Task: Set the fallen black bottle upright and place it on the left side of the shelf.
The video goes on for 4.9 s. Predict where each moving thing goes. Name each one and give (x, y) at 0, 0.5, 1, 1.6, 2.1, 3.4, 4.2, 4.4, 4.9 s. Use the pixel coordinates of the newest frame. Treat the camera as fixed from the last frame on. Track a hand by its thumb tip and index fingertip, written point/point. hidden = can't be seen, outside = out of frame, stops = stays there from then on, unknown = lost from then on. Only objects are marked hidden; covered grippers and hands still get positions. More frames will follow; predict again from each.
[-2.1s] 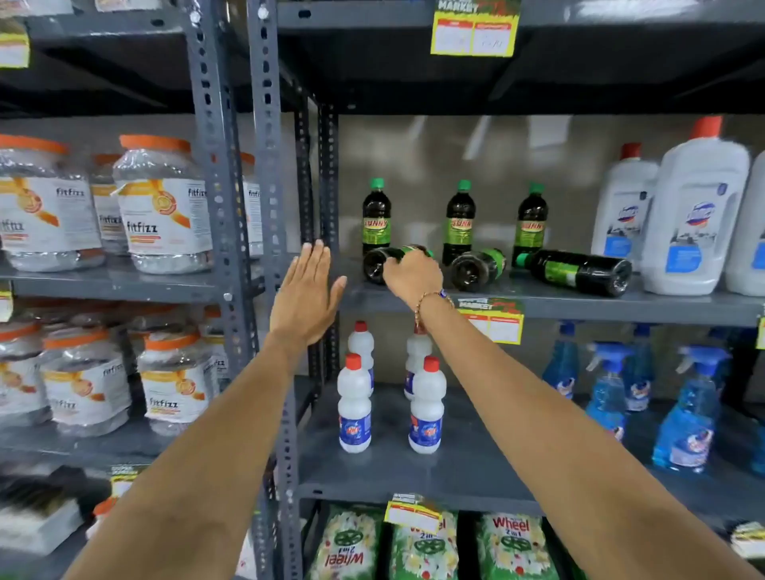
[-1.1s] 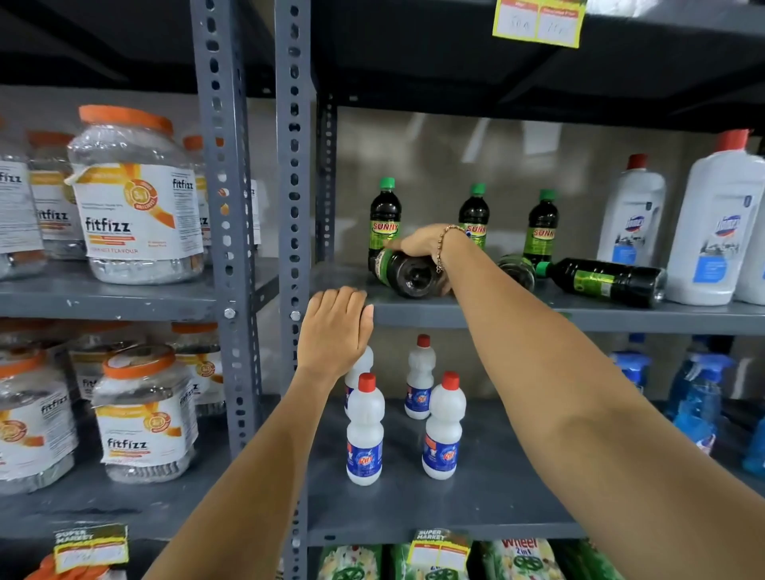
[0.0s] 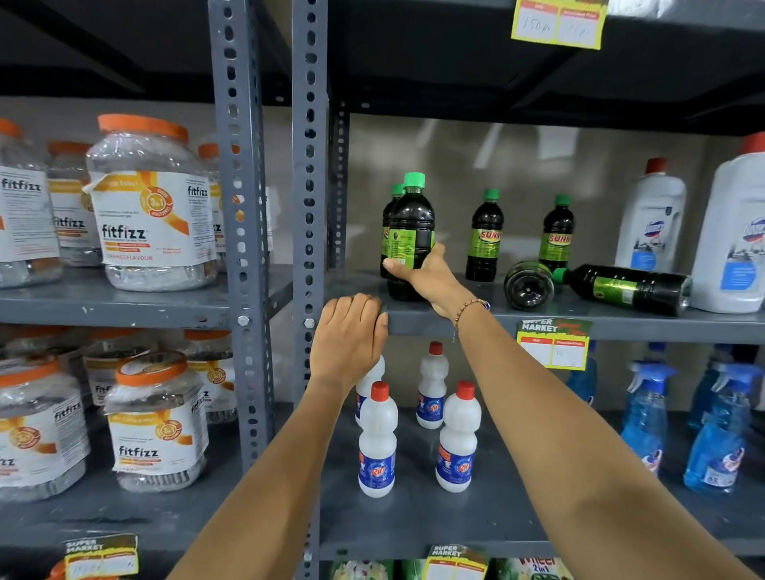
left hand: (379, 311)/(369, 307) (379, 312)/(369, 308) (379, 311)/(369, 308) (380, 311)/(370, 308) (379, 311)/(370, 308) (401, 269)/(373, 261) (409, 278)/(388, 268) (408, 279)/(390, 268) (401, 268)/(375, 260)
right hand: (386, 267)/(417, 252) (383, 279)/(417, 254) (392, 279)/(418, 258) (387, 283)/(402, 269) (384, 286)/(404, 273) (417, 281)/(420, 275) (427, 285)/(426, 277) (426, 286)/(425, 277) (435, 282)/(434, 275)

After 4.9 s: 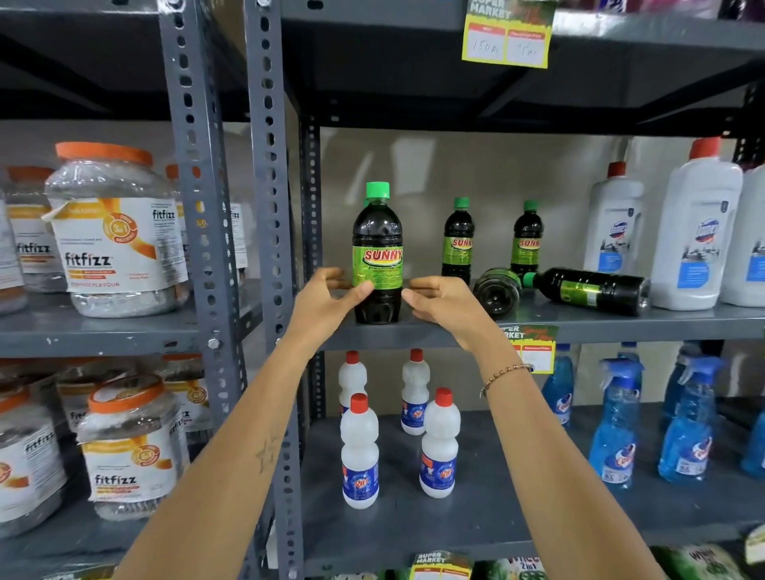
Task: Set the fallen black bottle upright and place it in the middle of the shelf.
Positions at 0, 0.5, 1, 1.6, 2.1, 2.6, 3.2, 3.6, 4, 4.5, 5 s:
black Sunny bottle with green cap: (497, 292) (497, 292) (521, 297) (505, 253) (504, 252) (502, 252) (497, 252) stops
left hand: (369, 283)/(345, 276) (472, 311)/(454, 298) (467, 311)/(450, 323) (469, 325)/(450, 319) (469, 328)/(447, 320) (467, 329)/(448, 320) (467, 330)/(448, 321) (468, 329)/(448, 322) (468, 329)/(449, 322) (469, 330)/(451, 322) (500, 292)/(459, 270)
right hand: (404, 296)/(404, 287) (469, 270)/(506, 271) (489, 295)/(502, 286) (478, 273)/(511, 248) (488, 283)/(505, 265) (485, 286)/(506, 269) (484, 297)/(498, 274) (485, 294)/(503, 270) (482, 294)/(505, 267) (482, 301)/(489, 279) (507, 289)/(504, 280)

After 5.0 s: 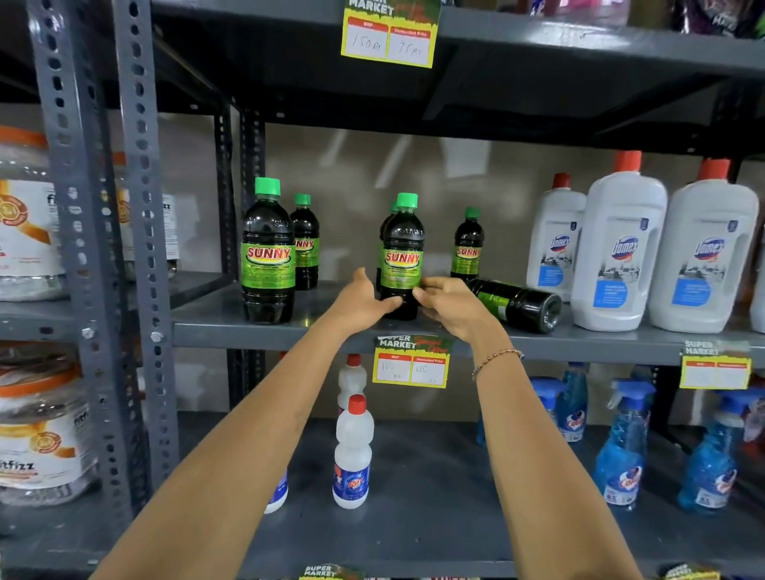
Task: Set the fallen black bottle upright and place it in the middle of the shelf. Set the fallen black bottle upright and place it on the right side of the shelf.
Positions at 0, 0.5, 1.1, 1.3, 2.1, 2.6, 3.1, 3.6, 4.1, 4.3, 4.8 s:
black Sunny bottle with green cap: (514, 305) (514, 305) (514, 305) (514, 305) (514, 305) (514, 305) (524, 304) (520, 265) stops
left hand: (399, 299)/(369, 274) (401, 302)/(388, 285) (400, 307)/(377, 288) (400, 307)/(378, 287) (359, 285)/(353, 301) (476, 337)/(457, 322) (474, 336)/(453, 329) stops
right hand: (413, 297)/(419, 287) (413, 300)/(413, 287) (413, 304)/(409, 289) (414, 303)/(410, 288) (445, 303)/(439, 293) (524, 258)/(514, 261) (497, 298)/(521, 289) (489, 278)/(504, 269) (474, 302)/(489, 282) (481, 307)/(494, 285) (477, 307)/(504, 283)

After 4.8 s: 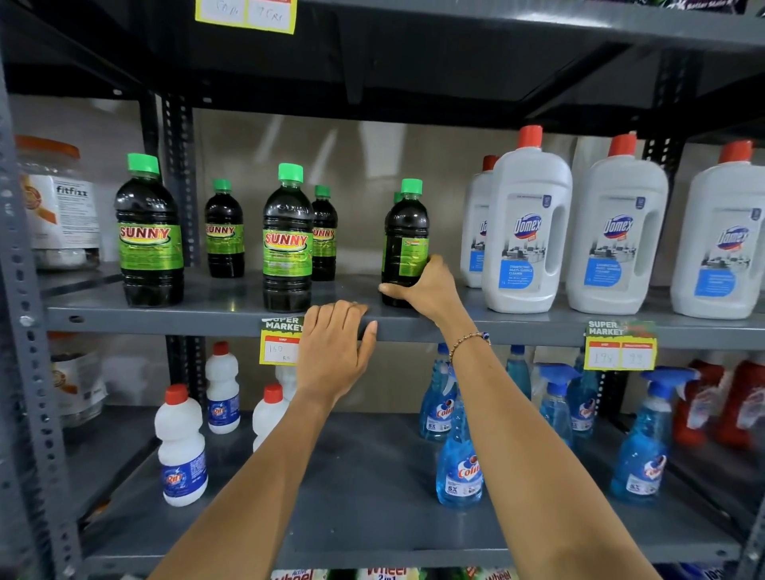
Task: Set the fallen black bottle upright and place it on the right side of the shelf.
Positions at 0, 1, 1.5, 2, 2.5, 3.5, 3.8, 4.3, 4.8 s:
left hand: (368, 319)/(355, 314) (368, 320)/(357, 313) (368, 320)/(355, 312) (369, 320)/(358, 313) (374, 300)/(359, 312) (404, 296)/(385, 274) (400, 293)/(378, 269) (284, 248)/(256, 226) (284, 294)/(283, 271)
right hand: (381, 290)/(416, 266) (382, 302)/(403, 277) (374, 301)/(401, 276) (383, 300)/(409, 270) (393, 298)/(396, 277) (414, 293)/(412, 275) (420, 285)/(423, 272) (329, 267)/(331, 261) (298, 291)/(301, 272)

